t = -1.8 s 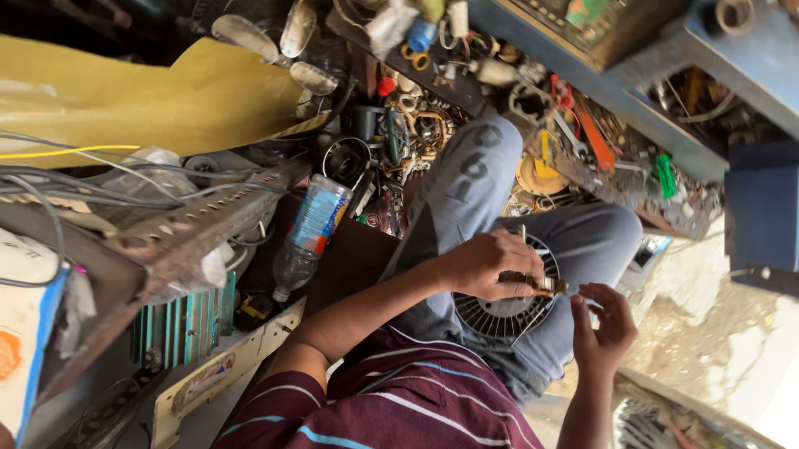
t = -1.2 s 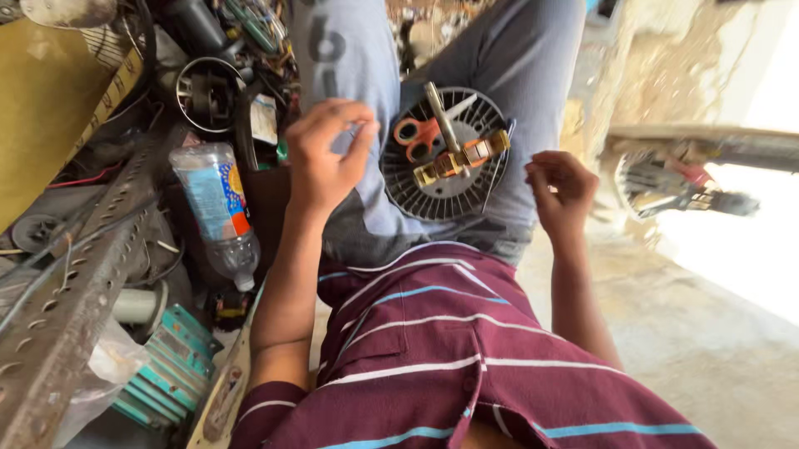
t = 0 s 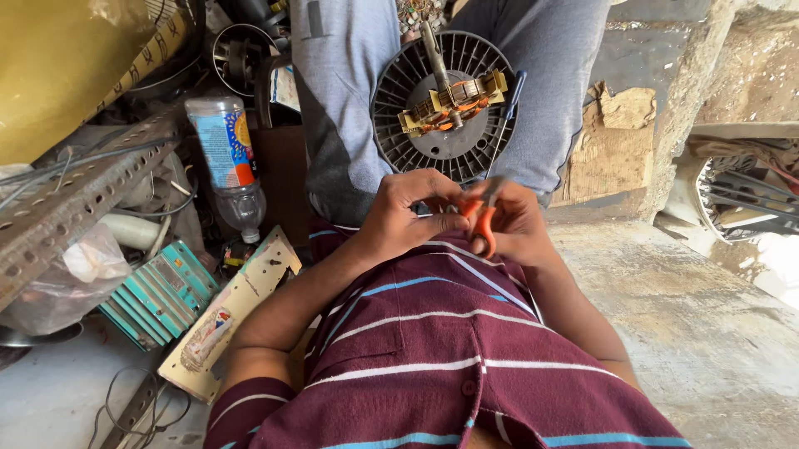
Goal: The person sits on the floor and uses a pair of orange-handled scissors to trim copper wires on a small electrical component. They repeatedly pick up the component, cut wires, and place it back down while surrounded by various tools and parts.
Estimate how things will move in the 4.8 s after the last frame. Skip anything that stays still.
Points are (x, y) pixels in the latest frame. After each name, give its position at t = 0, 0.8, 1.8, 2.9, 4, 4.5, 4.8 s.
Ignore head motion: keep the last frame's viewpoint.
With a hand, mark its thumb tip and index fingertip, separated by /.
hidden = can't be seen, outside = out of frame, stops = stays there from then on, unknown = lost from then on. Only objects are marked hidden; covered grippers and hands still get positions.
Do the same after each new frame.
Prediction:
orange-handled scissors: (482, 215) (530, 178) (544, 176) (534, 123) (545, 103) (550, 90) (555, 75)
copper-wound motor component with shaft: (453, 105) (497, 105) (525, 113) (528, 90) (485, 89) (480, 90) (475, 92)
left hand: (466, 224)/(465, 199) (489, 109)/(497, 95) (506, 91)/(515, 95) (532, 66)/(529, 77) (502, 46)/(517, 64) (510, 54)/(523, 70) (512, 61)/(530, 74)
right hand: (476, 242)/(473, 202) (504, 198)/(518, 162) (531, 194)/(549, 171) (534, 143)/(563, 161) (554, 147)/(565, 159) (567, 150)/(587, 146) (569, 154)/(593, 145)

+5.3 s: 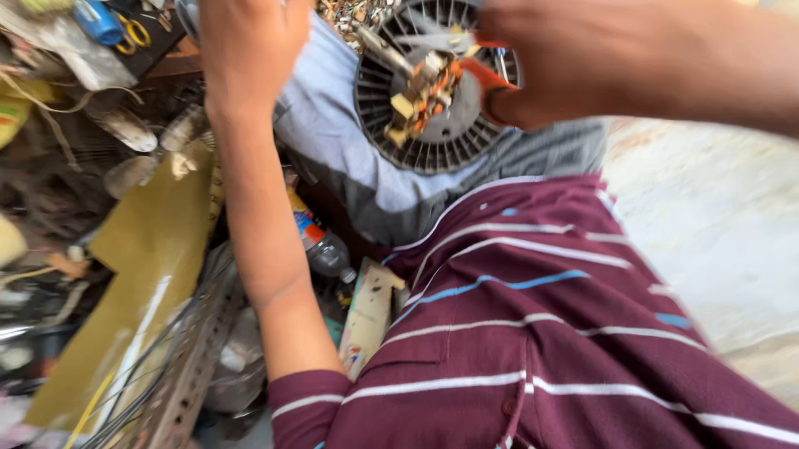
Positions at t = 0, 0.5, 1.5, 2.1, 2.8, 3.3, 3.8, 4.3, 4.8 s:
orange-handled scissors: (472, 50) (488, 89) (479, 21) (416, 35) outside outside outside outside (488, 5)
copper-wound motor component with shaft: (424, 92) (424, 92) (394, 86) (412, 95) (391, 105) stops
right hand: (508, 94)/(527, 51) (478, 121)/(500, 99) (451, 63)/(457, 23) (409, 67)/(414, 49) (436, 3)/outside unknown

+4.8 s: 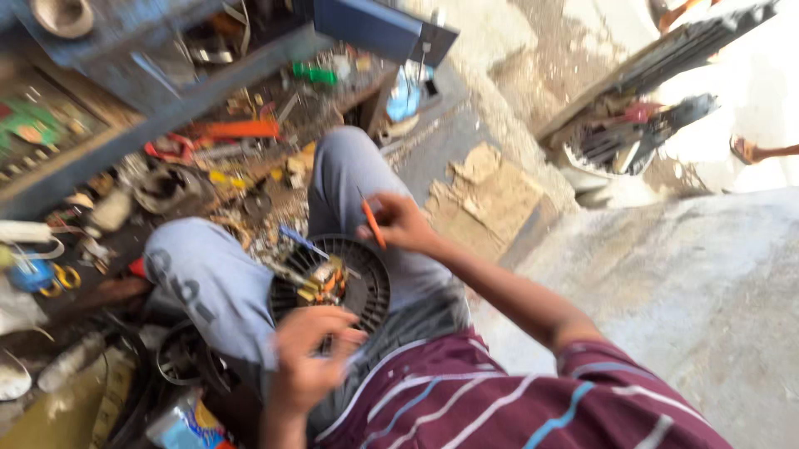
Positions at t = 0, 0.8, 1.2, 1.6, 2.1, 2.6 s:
orange-handled scissors: (372, 221) (383, 288) (392, 281) (381, 279) (367, 266) (360, 260)
copper-wound motor component with shaft: (325, 282) (326, 277) (332, 265) stops
left hand: (363, 329)/(354, 324) (317, 266)/(319, 255) (318, 257)/(314, 245) (325, 263)/(319, 249) (329, 260)/(329, 245) (320, 246)/(321, 247)
right hand: (358, 237)/(362, 215) (398, 309)/(389, 289) (406, 302)/(398, 281) (390, 295)/(394, 280) (380, 281)/(381, 266) (377, 279)/(388, 255)

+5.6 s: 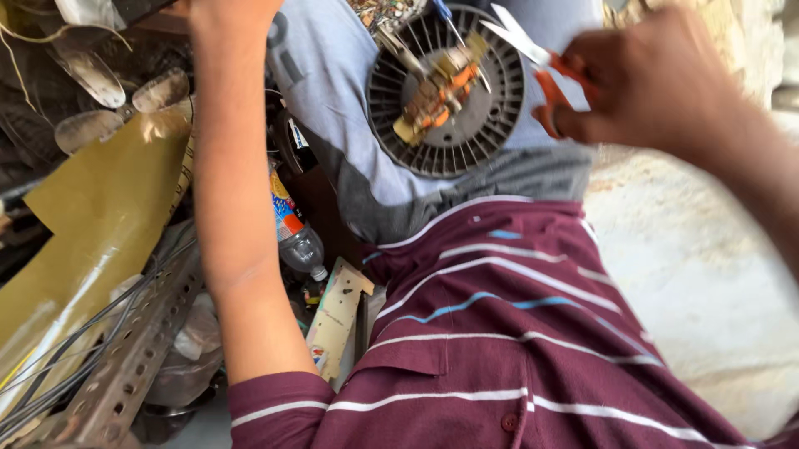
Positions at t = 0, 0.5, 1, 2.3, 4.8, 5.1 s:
orange-handled scissors: (549, 65) (552, 106) (554, 102) (561, 82) (495, 145) (496, 147)
copper-wound motor component with shaft: (439, 90) (439, 90) (439, 90) (447, 112) hidden (502, 119)
right hand: (541, 104)/(568, 66) (521, 110)/(549, 100) (526, 112)/(546, 97) (528, 97)/(556, 89) (471, 170)/(479, 153) (468, 173)/(476, 156)

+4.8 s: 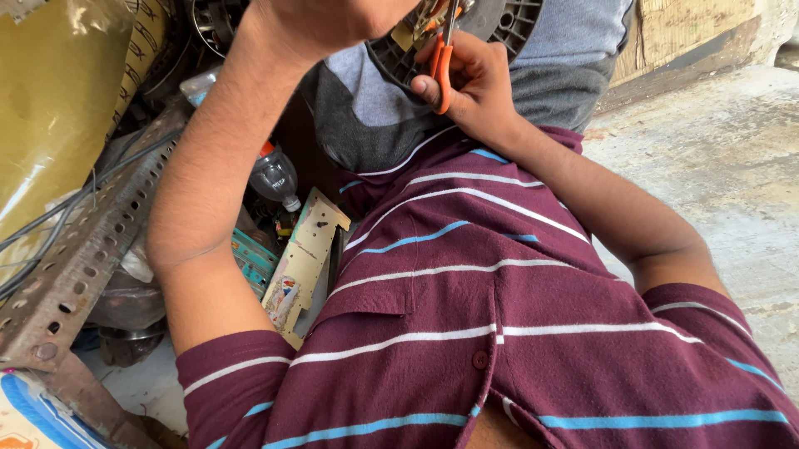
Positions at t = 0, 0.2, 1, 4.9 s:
copper-wound motor component with shaft: hidden (443, 9) outside hidden
right hand: (413, 80)/(426, 63) (411, 84)/(423, 65) (405, 96)/(422, 83) unknown

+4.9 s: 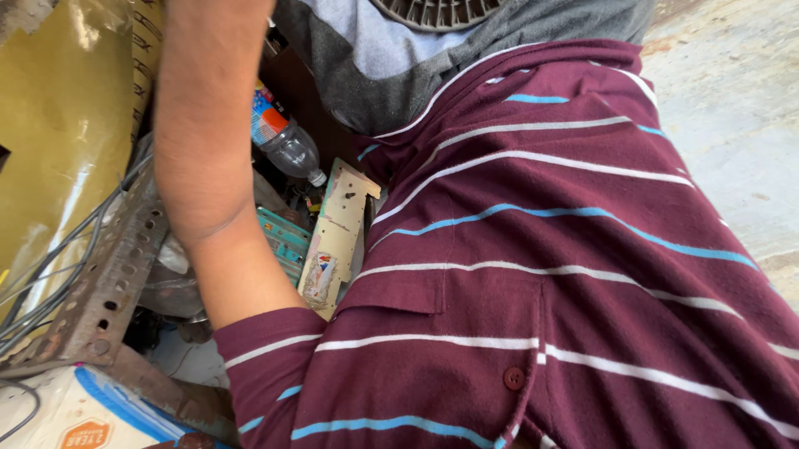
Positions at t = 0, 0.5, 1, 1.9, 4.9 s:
copper-wound motor component with shaft: hidden (405, 14) (405, 14) (434, 35) hidden

